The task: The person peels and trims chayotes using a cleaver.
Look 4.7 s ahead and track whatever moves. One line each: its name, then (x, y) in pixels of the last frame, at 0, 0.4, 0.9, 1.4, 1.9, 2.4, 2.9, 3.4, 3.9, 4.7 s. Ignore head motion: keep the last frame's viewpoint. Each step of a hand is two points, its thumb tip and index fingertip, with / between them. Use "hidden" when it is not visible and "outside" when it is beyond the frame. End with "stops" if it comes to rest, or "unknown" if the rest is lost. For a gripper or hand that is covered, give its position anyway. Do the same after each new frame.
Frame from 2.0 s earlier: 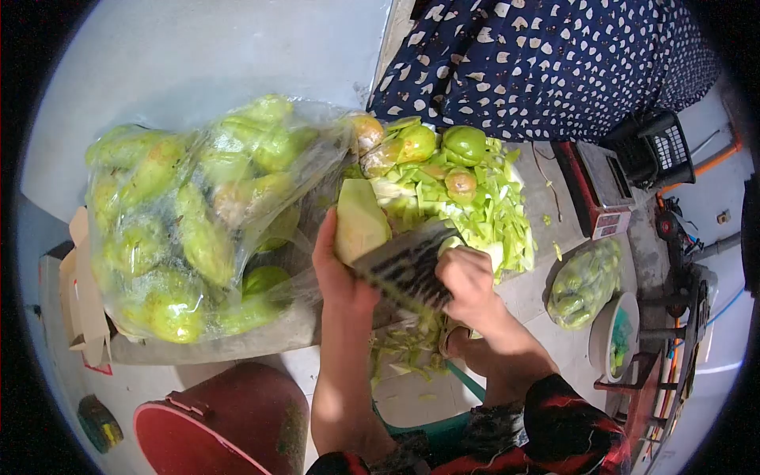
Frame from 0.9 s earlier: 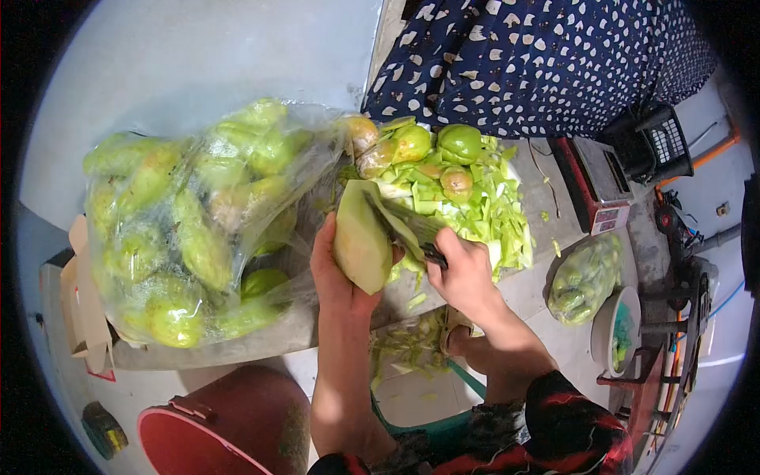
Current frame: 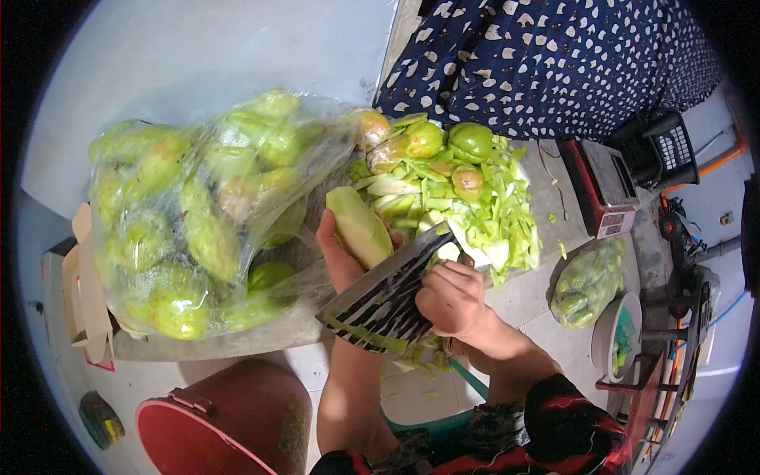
peeled pale green chayote: (360, 228) (349, 220) (357, 220) (366, 219) (387, 236) (358, 232) (354, 235) (354, 236) (342, 237) (348, 234)
cleaver with black patterned blade: (386, 297) (402, 265) (403, 271) (405, 271) (428, 217) (386, 299) (389, 294) (389, 287) (396, 280) (392, 289)
left hand: (322, 208)/(364, 213) (307, 217)/(343, 206) (321, 218)/(359, 204) (331, 216)/(366, 201) (346, 222)/(393, 210) (318, 222)/(369, 216) (315, 228)/(354, 215) (313, 235)/(343, 216) (300, 236)/(327, 210) (308, 228)/(348, 195)
right hand: (422, 302)/(432, 300) (427, 290)/(437, 277) (425, 308)/(439, 280) (428, 295)/(443, 276) (443, 247)/(453, 236) (429, 311)/(436, 306) (426, 303)/(433, 302) (425, 301)/(434, 300) (428, 296)/(434, 287) (426, 313)/(430, 292)

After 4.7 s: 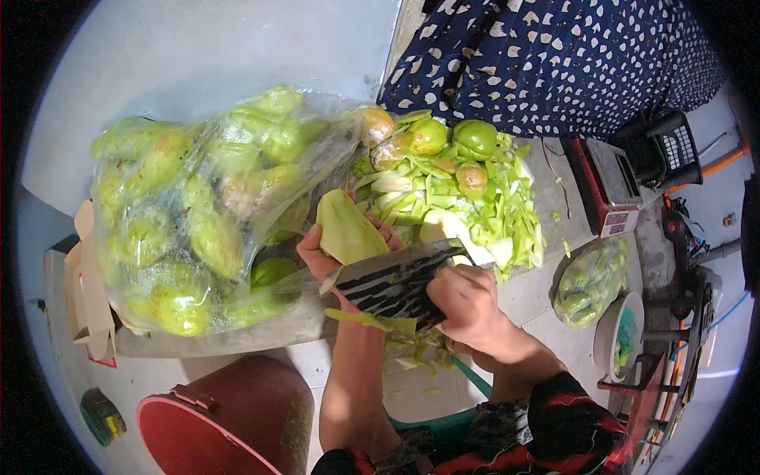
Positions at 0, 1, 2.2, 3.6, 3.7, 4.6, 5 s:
peeled pale green chayote: (351, 230) (400, 247) (358, 235) (358, 227) (356, 225) (363, 224) (366, 235)
cleaver with black patterned blade: (395, 286) (429, 209) (396, 292) (448, 203) (428, 223) (406, 275) (418, 231)
left hand: (312, 225)/(352, 192) (354, 224)/(402, 210) (322, 228)/(362, 200) (326, 216)/(349, 193) (324, 217)/(346, 194) (329, 212)/(374, 191) (337, 212)/(373, 198)
right hand: (429, 311)/(433, 290) (450, 244)/(458, 231) (436, 309)/(440, 291) (457, 227)/(469, 234) (448, 247)/(463, 248) (443, 291)/(450, 278) (440, 263)/(450, 247)

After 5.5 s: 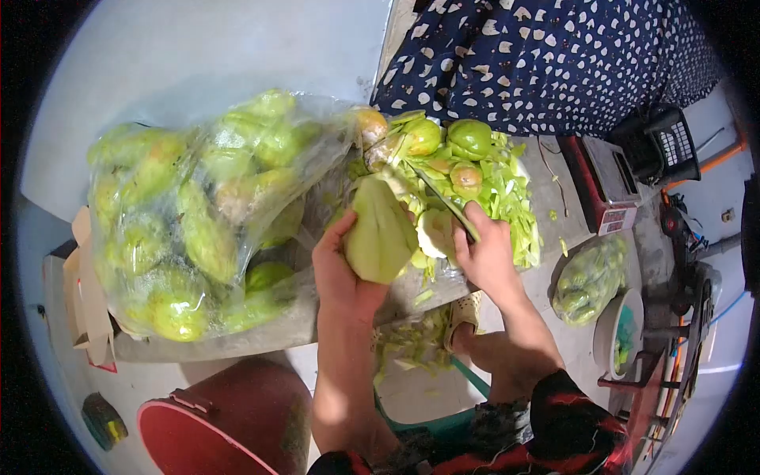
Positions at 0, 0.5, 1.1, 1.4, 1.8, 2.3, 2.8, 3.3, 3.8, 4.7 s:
cleaver with black patterned blade: (443, 199) (399, 274) (425, 231) (426, 235) (420, 229) (428, 219) (396, 273) (423, 235) (449, 195) (415, 254)
left hand: (349, 213)/(377, 192) (335, 208)/(370, 190) (343, 211)/(371, 199) (356, 217)/(386, 203) (361, 217)/(389, 202) (335, 206)/(370, 192) (343, 209)/(377, 199) (348, 212)/(371, 202) (341, 208)/(376, 190) (336, 207)/(364, 195)
right hand: (459, 236)/(465, 226) (439, 292)/(447, 282) (447, 260)/(460, 246) (450, 261)/(459, 251) (448, 255)/(456, 244) (454, 250)/(465, 238) (435, 287)/(442, 281) (446, 268)/(461, 251) (462, 228)/(475, 230) (446, 274)/(460, 267)

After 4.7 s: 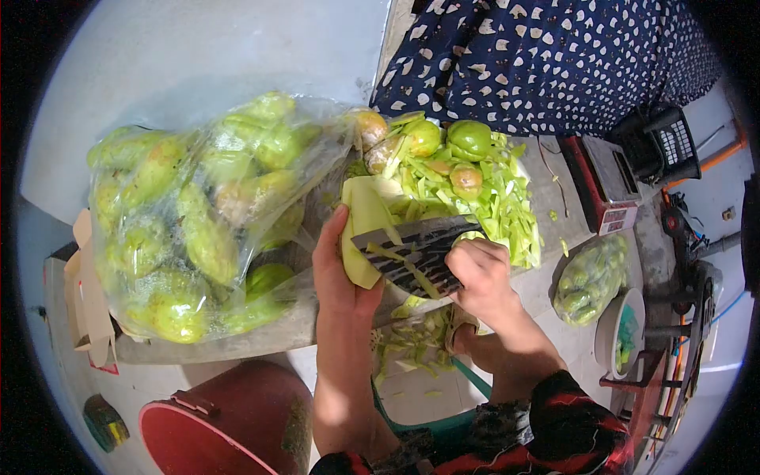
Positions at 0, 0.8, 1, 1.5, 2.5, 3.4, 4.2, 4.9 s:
peeled pale green chayote: (365, 229) (381, 239) (412, 250) (399, 241) (364, 240) (344, 242) (362, 242) (357, 239)
cleaver with black patterned blade: (414, 255) (445, 195) (447, 197) (461, 221) (410, 277) (393, 300) (400, 281) (413, 284)
left hand: (336, 209)/(363, 196) (360, 217)/(381, 194) (431, 268)/(412, 189) (408, 268)/(412, 191) (337, 206)/(355, 199) (320, 207)/(340, 191) (335, 202)/(351, 190) (293, 208)/(332, 183)
right hand: (446, 276)/(459, 268) (466, 235)/(478, 222) (470, 240)/(480, 222) (483, 249)/(486, 235) (440, 308)/(443, 280) (427, 330)/(420, 303) (435, 315)/(426, 285) (419, 293)/(430, 292)

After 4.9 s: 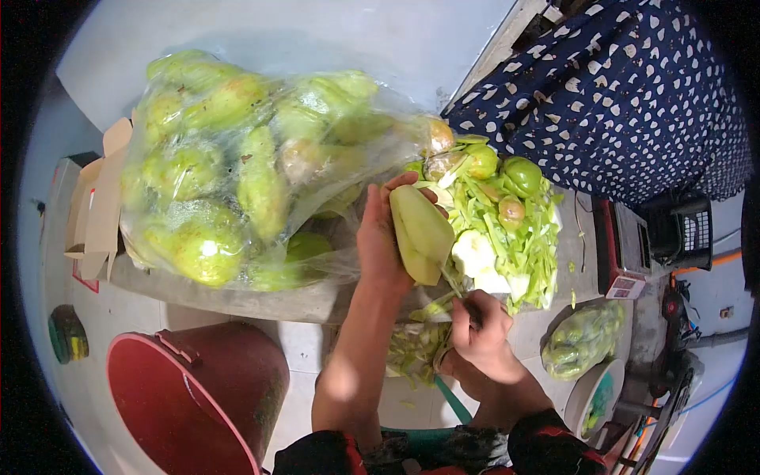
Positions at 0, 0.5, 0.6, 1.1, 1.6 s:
cleaver with black patterned blade: (455, 290) (420, 305) (424, 305) (431, 302) (433, 291)
left hand: (370, 186)/(413, 176) (405, 196)/(434, 187) (413, 201)/(442, 191) (422, 208)/(451, 198) (406, 202)/(431, 192)
right hand: (458, 299)/(469, 300) (449, 326)/(449, 308) (450, 330)/(450, 308) (457, 327)/(460, 306) (452, 323)/(462, 308)

